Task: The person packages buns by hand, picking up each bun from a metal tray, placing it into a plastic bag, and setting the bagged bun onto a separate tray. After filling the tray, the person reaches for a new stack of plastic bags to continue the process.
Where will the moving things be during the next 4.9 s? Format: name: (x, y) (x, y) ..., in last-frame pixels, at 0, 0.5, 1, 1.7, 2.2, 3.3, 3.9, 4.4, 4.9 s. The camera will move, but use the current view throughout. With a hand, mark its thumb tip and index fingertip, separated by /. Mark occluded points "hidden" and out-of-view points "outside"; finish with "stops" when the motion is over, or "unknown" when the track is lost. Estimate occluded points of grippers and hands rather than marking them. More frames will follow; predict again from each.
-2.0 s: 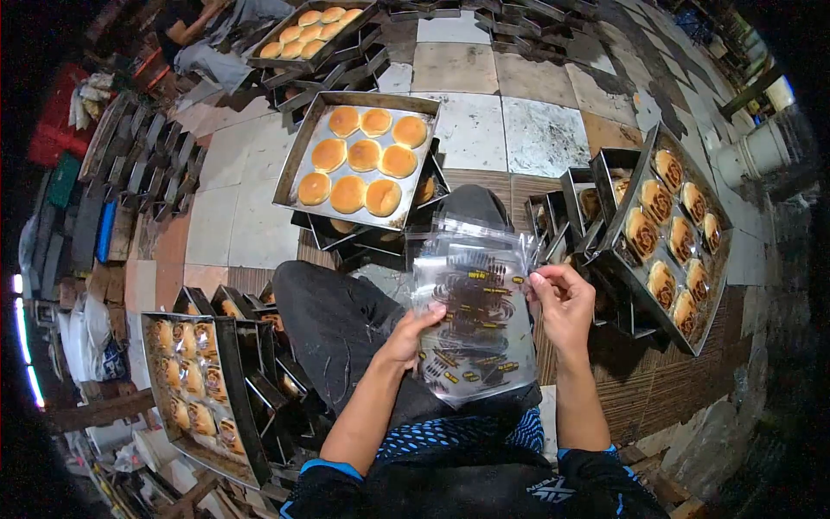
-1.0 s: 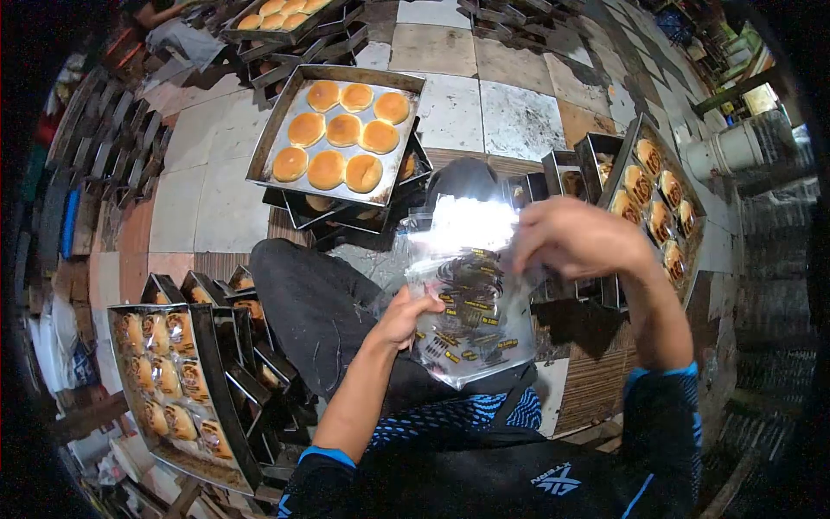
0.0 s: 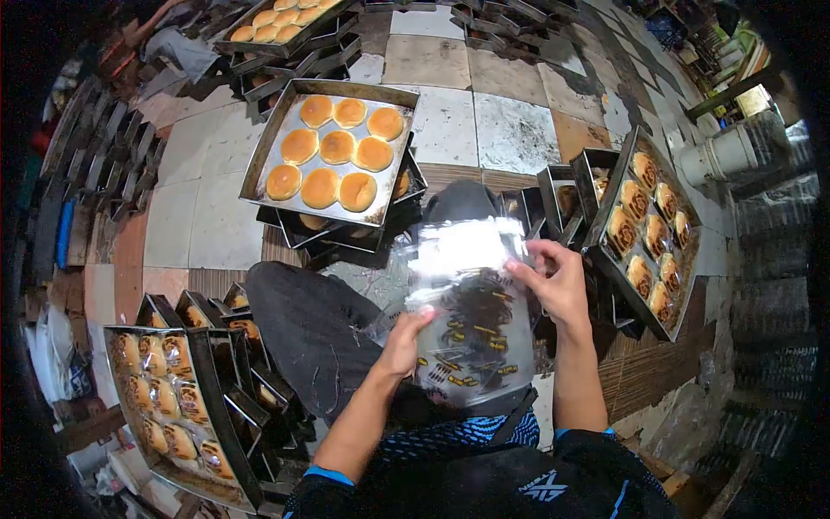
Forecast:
stack of clear printed plastic bags: (469, 318) (471, 330) (466, 337) (447, 330) (445, 324) (446, 322) (442, 321) (506, 343) (530, 303)
bundle of clear printed plastic bags: hidden hidden hidden hidden hidden hidden hidden (422, 292) (434, 327)
left hand: (431, 317)/(439, 307) (448, 326)/(444, 309) (444, 338)/(437, 305) (431, 320)/(424, 302) (418, 317)/(411, 303) (414, 315)/(406, 299) (405, 314)/(403, 299) (417, 316)/(409, 298) (418, 392)/(431, 334)
right hand: (514, 269)/(525, 251) (513, 275)/(512, 260) (607, 277)/(603, 257) (530, 333)/(534, 329) (525, 319)/(535, 315) (503, 327)/(505, 314) (492, 336)/(495, 328) (534, 342)/(535, 334) (536, 307)/(537, 275)

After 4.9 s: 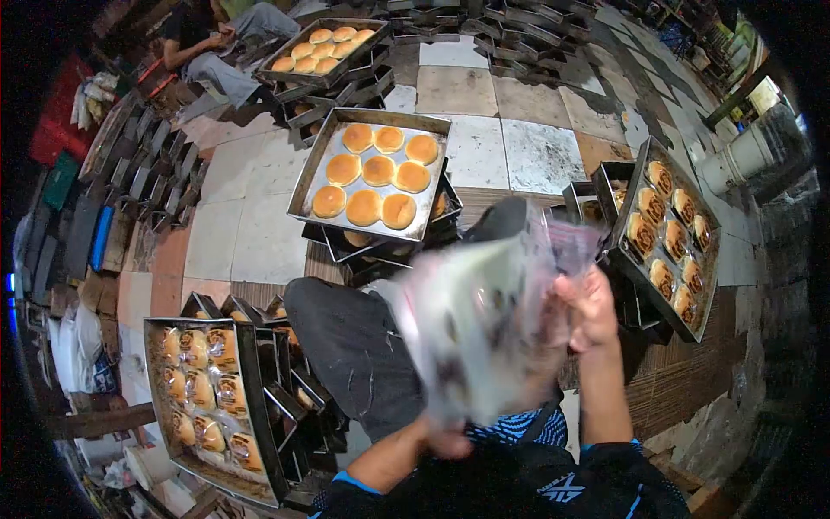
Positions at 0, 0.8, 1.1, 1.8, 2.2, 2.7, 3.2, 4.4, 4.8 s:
stack of clear printed plastic bags: (551, 285) (494, 352) (514, 379) (428, 350) (431, 337) (439, 300) (440, 328) (422, 319) (422, 319)
bundle of clear printed plastic bags: (469, 331) (428, 340) (450, 349) (450, 349) (450, 349) (450, 349) hidden hidden hidden
clear printed plastic bag: hidden hidden hidden hidden hidden hidden hidden (334, 254) (318, 260)
left hand: (455, 367)/(466, 325) (433, 377)/(470, 345) (495, 415)/(500, 377) (407, 366)/(410, 362) (370, 341)/(402, 317) (422, 306)/(420, 297) (422, 329)/(421, 310) (285, 267)/(292, 270) (276, 271)/(280, 267)
right hand: (556, 287)/(556, 262) (518, 332)/(525, 296) (532, 415)/(518, 353) (492, 223)/(491, 223) (463, 309)/(459, 278) (461, 308)/(454, 283) (471, 344)/(455, 324) (401, 197)/(399, 203) (403, 191)/(408, 201)

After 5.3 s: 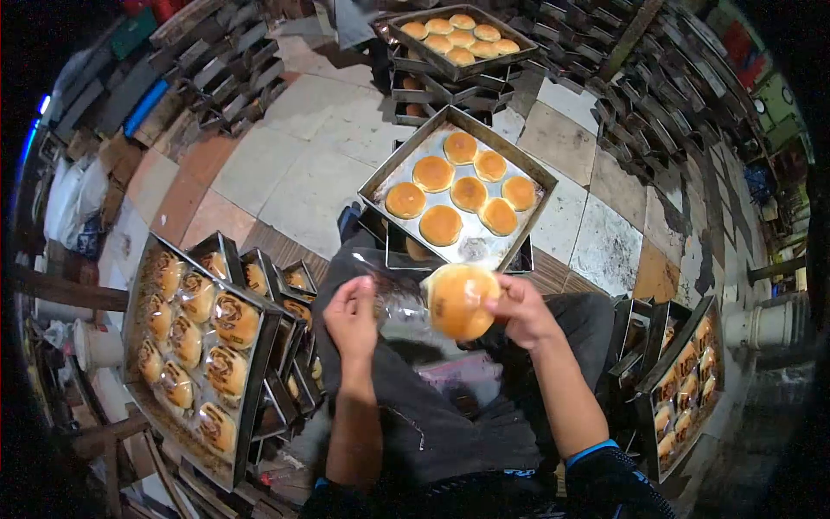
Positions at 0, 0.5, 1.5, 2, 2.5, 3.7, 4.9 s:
round golden bun: (462, 301) (431, 381) (389, 331) (398, 364) (377, 333) (478, 248) (478, 248)
clear printed plastic bag: (418, 298) (391, 334) (389, 336) (402, 372) (379, 324) (478, 248) (478, 248)
left hand: (364, 282)/(367, 281) (432, 493)/(404, 353) (347, 355)/(392, 324) (344, 402)/(337, 400) (315, 337)/(316, 335) (446, 371)/(444, 367) (323, 294)/(327, 289)
right hand: (486, 304)/(473, 280) (481, 448)/(460, 444) (456, 389)/(462, 375) (449, 377)/(457, 370) (391, 296)/(400, 307) (470, 358)/(462, 344) (432, 239)/(435, 222)

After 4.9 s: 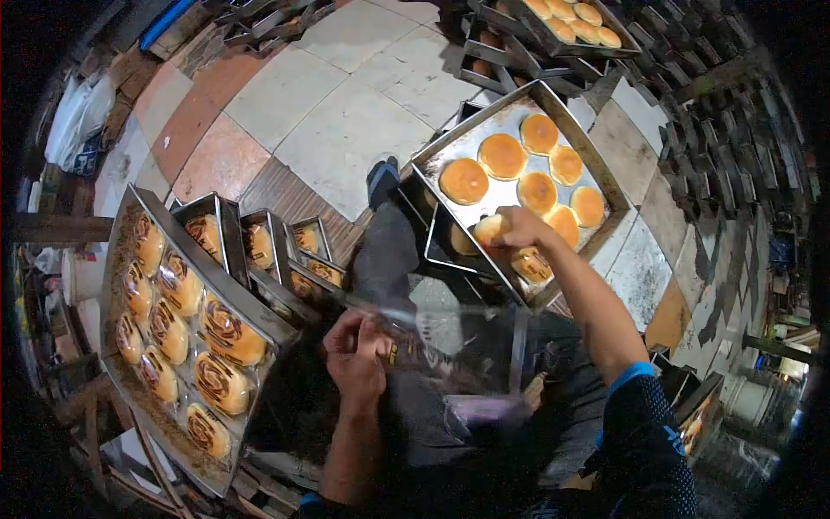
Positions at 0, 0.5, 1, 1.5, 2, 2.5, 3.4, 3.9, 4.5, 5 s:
stack of clear printed plastic bags: (485, 415) (485, 415) (485, 415) (485, 415) (485, 415) (485, 415) (485, 415) (485, 415) (499, 426) (507, 419)
round golden bun: (492, 231) (537, 415) outside (402, 431) (421, 399) (448, 462) (407, 421) (480, 266) (503, 217) (503, 217)
clear printed plastic bag: (447, 348) (458, 358) (420, 464) (398, 385) (421, 396) (436, 448) (409, 418) (479, 265) (503, 217) (503, 217)
left hand: (362, 329)/(367, 319) (407, 384)/(406, 373) outside (354, 508)/(420, 443) (383, 455)/(438, 405) outside/(380, 518) (368, 468)/(367, 464) (425, 408)/(417, 394) (485, 420)/(494, 400) (504, 414)/(499, 398)
right hand: (490, 242)/(496, 220) (568, 439)/(552, 392) outside outside (504, 493)/(512, 486) (527, 510)/(536, 510) (477, 417)/(481, 427) (510, 272)/(515, 261) (514, 420)/(518, 404) (569, 422)/(571, 419)

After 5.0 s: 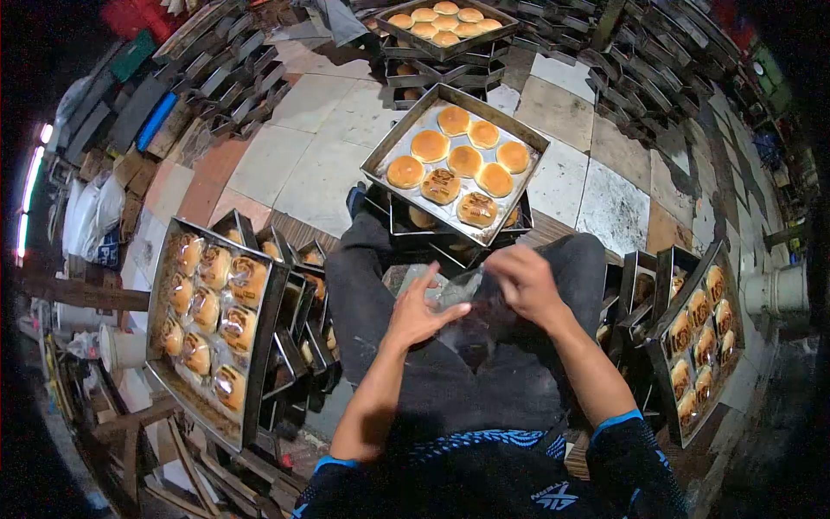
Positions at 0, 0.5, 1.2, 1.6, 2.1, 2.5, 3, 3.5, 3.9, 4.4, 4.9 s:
round golden bun: (512, 157) (512, 157) (533, 160) (403, 256) (373, 256) (395, 252) (428, 310) (380, 293) (383, 285) (372, 309) (515, 151)
clear printed plastic bag: (467, 296) (406, 276) (418, 264) (392, 254) (384, 254) (399, 263) (424, 304) (386, 297) (387, 289) (373, 310) (515, 151)
left hand: (450, 294)/(444, 286) (337, 219)/(344, 227) (347, 212)/(351, 210) (325, 243)/(363, 215) (357, 298)/(361, 237) (340, 259)/(376, 229) (371, 300)/(372, 279) (334, 305)/(330, 299) (324, 284)/(329, 290) (328, 284)/(333, 289) (431, 276)/(422, 265)
right hand: (497, 273)/(494, 266) (492, 156)/(504, 156) (541, 140)/(528, 144) (428, 288)/(415, 243) (409, 338)/(375, 299) (397, 364)/(397, 350) (428, 292)/(431, 281) (396, 271)/(397, 267) (391, 234)/(402, 251) (381, 314)/(360, 269) (528, 166)/(534, 166)

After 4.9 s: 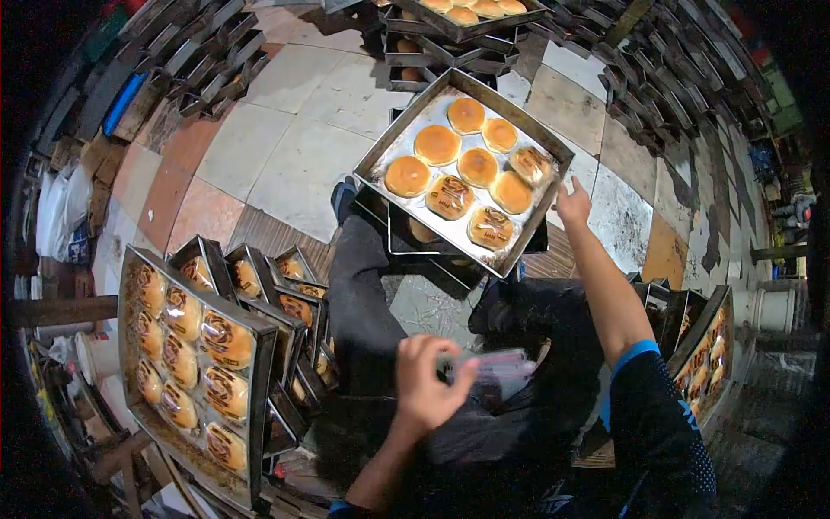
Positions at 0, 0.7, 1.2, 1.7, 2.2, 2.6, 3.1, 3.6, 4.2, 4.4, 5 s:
round golden bun: (511, 192) (511, 192) (507, 191) (514, 204) (512, 387) (502, 462) (443, 388) (435, 425) (456, 362) (376, 380) (463, 415)
clear printed plastic bag: hidden (524, 334) (402, 316) (415, 299) (461, 357) (506, 457) (451, 418) (452, 459) (462, 384) (385, 389) (462, 418)
left hand: (464, 356)/(454, 344) (463, 349)/(464, 339) (339, 303)/(343, 315) (343, 291)/(347, 287) (404, 347)/(404, 336) (556, 508)/(512, 422) (388, 389)/(438, 344) (368, 423)/(410, 350) (399, 376)/(440, 322) (322, 391)/(375, 335) (396, 398)/(460, 369)
right hand: (554, 185)/(559, 183) (587, 315)/(582, 312) (510, 177)/(516, 177) (534, 186)/(531, 197) (542, 404)/(519, 374) (494, 485)/(491, 488) (473, 511)/(478, 503) outside/(505, 512) (462, 471)/(460, 460) outside (503, 436)/(512, 423)

